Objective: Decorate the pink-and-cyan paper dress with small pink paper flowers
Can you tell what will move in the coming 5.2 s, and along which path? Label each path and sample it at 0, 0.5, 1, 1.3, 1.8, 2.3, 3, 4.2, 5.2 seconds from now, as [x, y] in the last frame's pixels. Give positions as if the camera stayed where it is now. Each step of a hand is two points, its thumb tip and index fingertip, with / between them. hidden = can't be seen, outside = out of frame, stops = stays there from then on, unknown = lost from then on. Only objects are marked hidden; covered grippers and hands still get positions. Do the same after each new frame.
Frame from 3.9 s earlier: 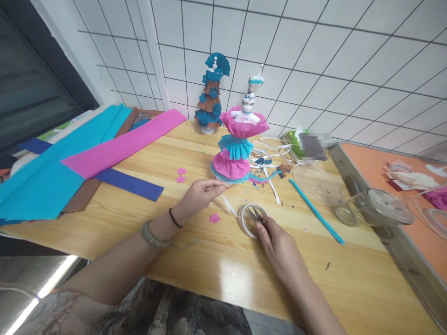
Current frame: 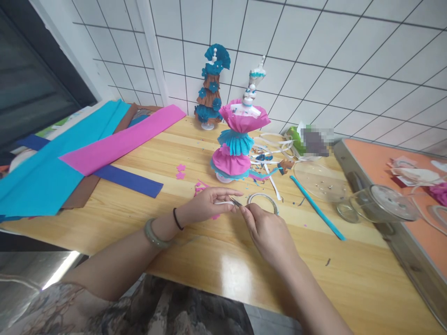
yellow and black thread snips: [238, 204] [243, 206] [290, 217] [297, 224] hidden hidden [307, 240] stops
strip of white tape: [225, 202] [226, 202] [228, 201] [228, 203] [231, 209] [233, 216] [238, 218] [238, 247] [239, 244]
left hand: [237, 208]/[243, 196] [236, 209]/[243, 193] [235, 207]/[236, 181] [238, 211]/[239, 182] [240, 217]/[247, 190] [247, 232]/[250, 203] [232, 286]/[257, 243] [235, 199]/[237, 202] [232, 193]/[231, 199]
right hand: [244, 209]/[248, 219] [246, 210]/[248, 219] [289, 220]/[291, 221] [295, 226]/[297, 222] [243, 199]/[241, 198] [259, 198]/[255, 198] [253, 197]/[246, 194] [244, 206]/[236, 202] [249, 205]/[245, 187]

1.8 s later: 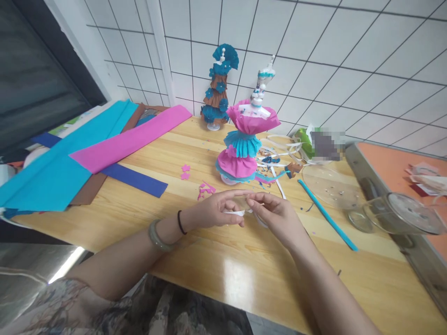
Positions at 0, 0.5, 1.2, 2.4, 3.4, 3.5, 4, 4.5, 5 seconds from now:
strip of white tape: [236, 213] [237, 220] [243, 222] [243, 253] stops
left hand: [245, 222]/[253, 194] [252, 238]/[256, 207] [236, 297]/[263, 251] [240, 202]/[242, 206] [237, 196]/[236, 203] [239, 201]/[239, 208] [243, 212]/[243, 217] [240, 202]/[248, 207] [246, 214]/[243, 225]
right hand: [248, 202]/[246, 201] [265, 202]/[261, 202] [259, 202]/[252, 198] [250, 211]/[241, 206] [254, 209]/[251, 191] [249, 213]/[245, 196] [247, 215]/[243, 214] [249, 216]/[247, 218] [246, 214]/[247, 218]

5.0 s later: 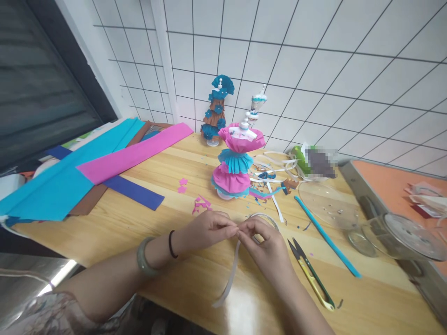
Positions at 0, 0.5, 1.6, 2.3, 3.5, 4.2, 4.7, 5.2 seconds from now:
left hand: [238, 231]/[236, 242] [235, 218]/[235, 238] [234, 214]/[235, 237] [235, 217]/[238, 239] [229, 208]/[240, 236] [233, 214]/[236, 223] [232, 191]/[235, 184] [239, 176]/[236, 179]
right hand: [238, 230]/[239, 234] [244, 230]/[236, 224] [244, 231]/[233, 224] [243, 228]/[235, 221] [245, 229]/[235, 221] [244, 223]/[245, 223] [257, 195]/[256, 187] [249, 174]/[243, 179]

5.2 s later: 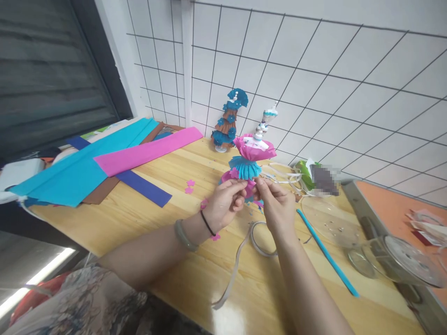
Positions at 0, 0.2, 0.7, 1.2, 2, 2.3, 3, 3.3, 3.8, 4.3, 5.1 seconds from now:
right hand: [259, 182]/[252, 186] [258, 184]/[250, 177] [257, 191]/[249, 177] [254, 192]/[249, 176] [251, 191]/[248, 176] [253, 192]/[248, 178] [259, 184]/[253, 175] [255, 188]/[250, 181] [255, 190]/[248, 180] [261, 183]/[254, 177] [258, 185]/[251, 178]

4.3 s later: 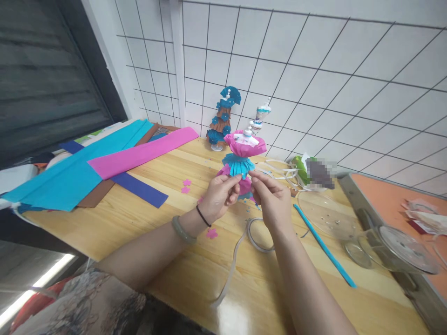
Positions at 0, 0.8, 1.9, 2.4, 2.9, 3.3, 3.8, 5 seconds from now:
small pink paper flower: [212, 233] [212, 233] [212, 233] [217, 237] [244, 179] stops
right hand: [254, 179]/[248, 173] [251, 181]/[245, 175] [219, 231]/[218, 231] [220, 237]/[220, 240] [245, 181]/[244, 180] [246, 179]/[244, 178] stops

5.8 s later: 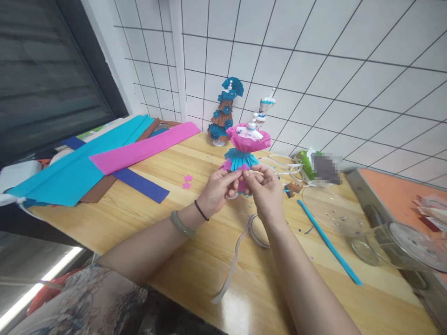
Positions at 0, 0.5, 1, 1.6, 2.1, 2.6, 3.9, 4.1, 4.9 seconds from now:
left hand: [241, 171]/[236, 185] [241, 170]/[235, 187] [241, 170]/[240, 181] [222, 165]/[235, 180] [203, 159]/[214, 171] [204, 160]/[213, 171] [211, 163]/[218, 173] stops
right hand: [246, 171]/[253, 169] [246, 172]/[253, 169] [250, 171]/[254, 168] [268, 165]/[266, 171] [274, 165]/[272, 170] [253, 176]/[255, 170] [250, 173]/[253, 161] stops

